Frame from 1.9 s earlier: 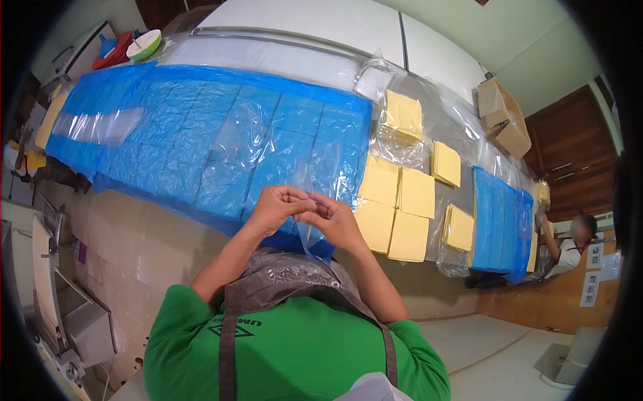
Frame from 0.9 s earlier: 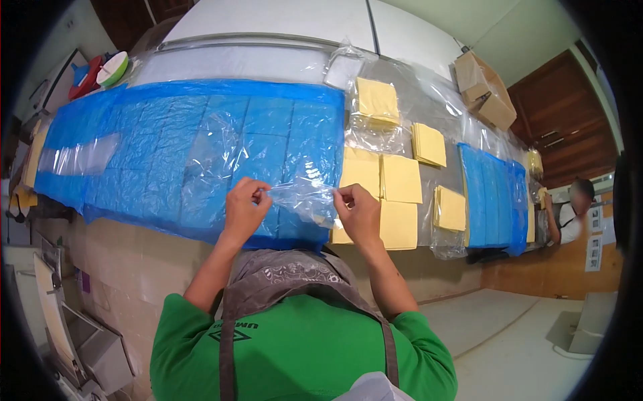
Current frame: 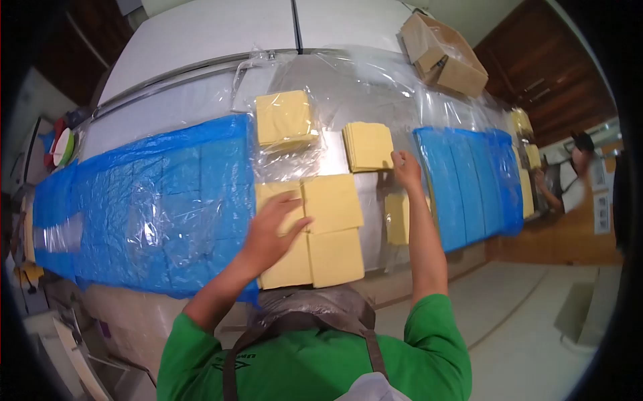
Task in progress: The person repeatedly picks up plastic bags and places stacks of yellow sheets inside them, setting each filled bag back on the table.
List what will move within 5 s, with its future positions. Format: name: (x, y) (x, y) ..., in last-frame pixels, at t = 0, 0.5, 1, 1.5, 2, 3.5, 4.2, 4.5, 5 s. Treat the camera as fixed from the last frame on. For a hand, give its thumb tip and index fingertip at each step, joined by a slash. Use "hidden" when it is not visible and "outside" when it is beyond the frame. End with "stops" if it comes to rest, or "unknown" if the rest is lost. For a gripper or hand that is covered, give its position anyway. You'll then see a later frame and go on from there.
clear plastic bag: (195, 221) (195, 221) (195, 221) (195, 221) (195, 221) (197, 244) (219, 246) (216, 255) (192, 277)
stack of yellow sheets: (369, 146) (369, 144) (371, 144) (365, 142) (305, 227) (194, 270) (205, 255) (192, 251) (172, 274)
left hand: (304, 215)/(298, 191) (363, 147)/(351, 135) (360, 148)/(354, 138) (354, 147)/(346, 140) (260, 220)/(289, 208) (195, 200)/(199, 204) (263, 309)/(261, 301) (281, 318)/(278, 307) (172, 239)/(195, 225)
right hand: (389, 150)/(393, 149) (374, 136)/(389, 130) (373, 138)/(373, 138) (373, 137)/(372, 127) (316, 220)/(313, 194) (200, 269)/(201, 252) (213, 266)/(217, 250) (199, 252)/(206, 237) (200, 282)/(160, 272)

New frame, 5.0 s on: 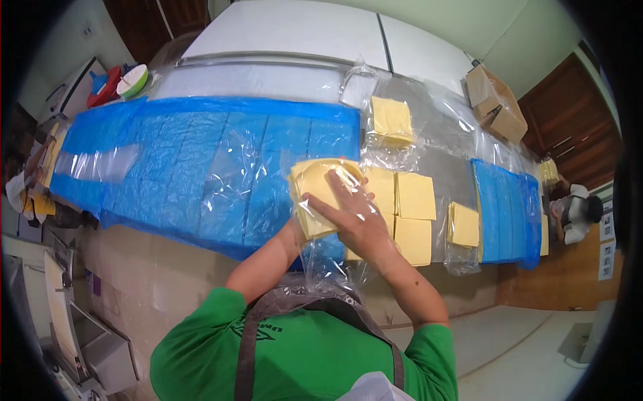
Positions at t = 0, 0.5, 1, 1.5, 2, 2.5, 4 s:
clear plastic bag: (328, 211) (329, 234) (357, 239) (428, 249) (474, 234) (465, 234) (465, 234)
stack of yellow sheets: (325, 195) (325, 224) (353, 229) (431, 239) (476, 225) (468, 225) (468, 225)
right hand: (341, 214)/(315, 189) (304, 224)/(300, 195) (340, 220)/(357, 191) (479, 251)/(473, 247) (489, 234)/(491, 221) (480, 237)/(486, 228) (420, 238)/(419, 230)

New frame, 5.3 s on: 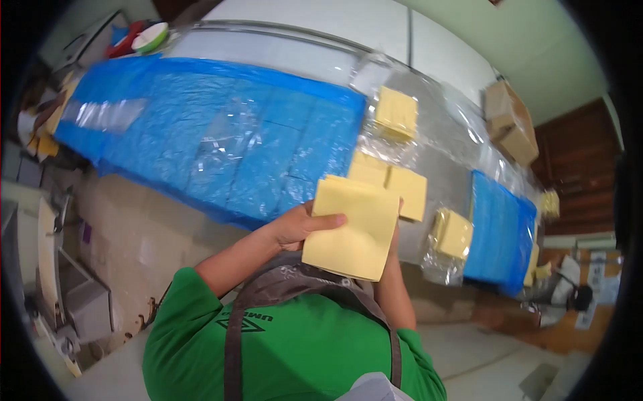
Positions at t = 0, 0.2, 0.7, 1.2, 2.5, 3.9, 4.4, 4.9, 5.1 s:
clear plastic bag: (229, 130) (229, 130) (229, 130) (252, 125) (313, 169) (337, 161) (372, 178) (345, 176) (345, 182)
stack of yellow sheets: (351, 229) (329, 225) (340, 234) (370, 237) (367, 196) (377, 209) (387, 212) (355, 194) (346, 196)
left hand: (341, 214)/(351, 202) (325, 214)/(330, 199) (250, 154)/(241, 146) (235, 116)/(237, 118) (316, 174)/(315, 173) (303, 153)/(302, 152) (355, 168)/(353, 161) (388, 144)/(379, 147) (396, 161)/(391, 158)
right hand: (406, 201)/(363, 190) (359, 225)/(338, 206) (349, 241)/(341, 221) (379, 246)/(374, 226) (374, 210)/(377, 191) (386, 221)/(378, 202) (395, 225)/(397, 204) (356, 205)/(363, 186) (353, 201)/(355, 182)

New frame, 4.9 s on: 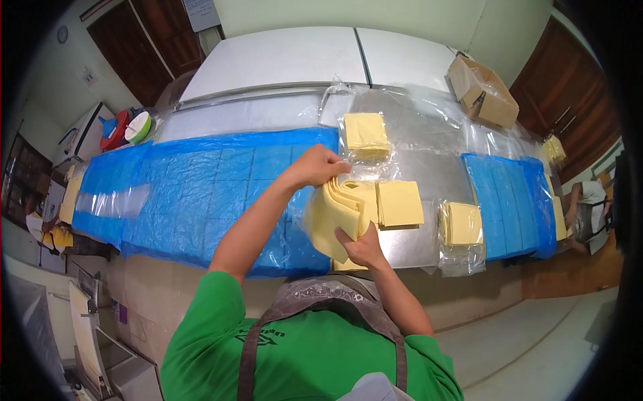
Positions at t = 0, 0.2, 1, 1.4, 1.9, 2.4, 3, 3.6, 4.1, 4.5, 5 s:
clear plastic bag: (323, 206) (324, 211) (348, 202) (336, 211) (345, 213) (322, 227) (320, 239) (333, 235) (359, 239) (366, 236) (418, 253)
stack of yellow sheets: (337, 218) (331, 223) (351, 208) (330, 216) (334, 209) (315, 215) (316, 231) (331, 226) (360, 229) (366, 224) (421, 247)
left hand: (349, 165)/(344, 170) (359, 177)/(356, 175) (378, 229)/(374, 226) (386, 225)/(385, 220) (395, 233)/(394, 223) (302, 200)/(321, 191) unknown
right hand: (338, 227)/(339, 209) (336, 225)/(335, 208) (353, 219)/(351, 211) (344, 224)/(346, 212) (330, 216)/(329, 212) (319, 228)/(293, 207) (293, 228)/(290, 206) (307, 221)/(323, 193) (332, 219)/(337, 197) (390, 305)/(388, 293) (435, 246)/(434, 236)

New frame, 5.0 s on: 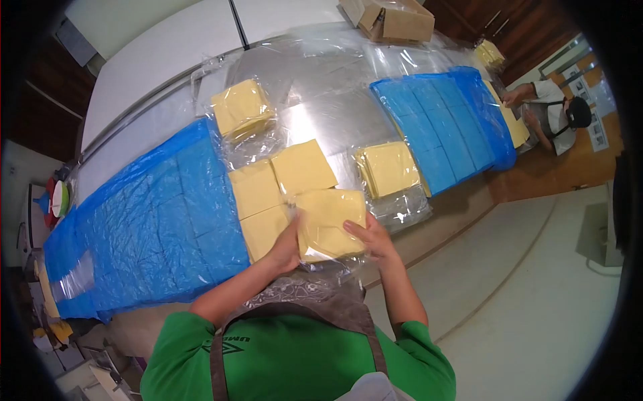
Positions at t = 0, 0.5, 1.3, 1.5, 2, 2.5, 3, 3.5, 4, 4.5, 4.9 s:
clear plastic bag: (331, 233) (395, 179) (393, 174) stops
stack of yellow sheets: (331, 225) (393, 166) stops
clear plastic bag: hidden hidden hidden hidden hidden hidden (207, 78) (190, 205) (176, 237) (154, 237) (172, 240)
clear plastic bag: hidden hidden hidden hidden hidden hidden (191, 86) (163, 216) (151, 246) (133, 247) (136, 236)
clear plastic bag: hidden hidden hidden hidden hidden hidden (189, 85) (164, 200) (161, 241) (140, 239) (158, 242)
left hand: (311, 213)/(323, 207) (388, 198)/(369, 167) (336, 190)/(331, 175) (268, 215)/(268, 210) (178, 269)/(184, 264) (144, 278)/(150, 275) (139, 291)/(145, 287) (134, 263)/(136, 247) (137, 270)/(131, 268) (127, 274)/(110, 270) (134, 274)/(136, 267)
right hand: (347, 220)/(347, 204) (407, 175)/(408, 146) (353, 139)/(352, 127) (238, 121)/(239, 118) (199, 102)/(203, 94) (197, 107)/(199, 105) (165, 68)/(167, 66) (151, 203)/(153, 201) (137, 278)/(136, 268) (130, 260)/(132, 256) (139, 280)/(136, 272)

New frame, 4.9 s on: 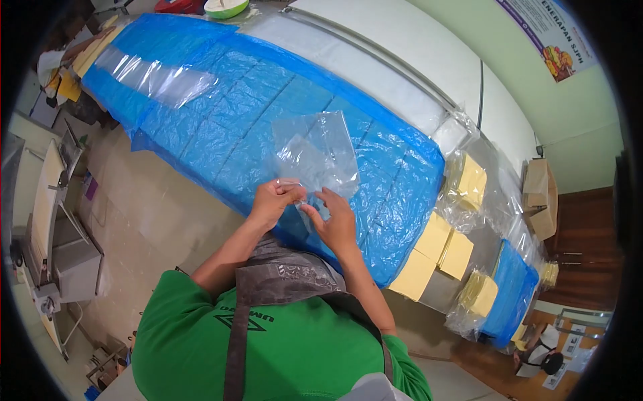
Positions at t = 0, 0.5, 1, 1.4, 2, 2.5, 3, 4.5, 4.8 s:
stack of yellow sheets: (456, 255) (456, 255) (456, 255) (456, 255) (456, 255) (456, 255) (458, 252) (463, 252) (475, 261)
clear plastic bag: (304, 175) (303, 175) (232, 143) (279, 189) (354, 226) (389, 187) stops
clear plastic bag: (318, 174) (344, 185) (374, 174) (356, 148) stops
left hand: (299, 185)/(298, 177) (287, 173)/(289, 171) (188, 134)/(188, 127) (302, 192)/(301, 186) (391, 282)/(394, 277) (408, 189)/(415, 167) (448, 278)/(459, 265) (454, 261)/(456, 254) (455, 232)/(455, 234)
right hand: (311, 202)/(318, 194) (371, 188)/(369, 187) (399, 181)/(405, 181) (316, 206)/(320, 195) (366, 245)/(368, 229) (449, 273)/(446, 273) (464, 258)/(476, 258) (472, 255)/(473, 247) (500, 273)/(500, 259)

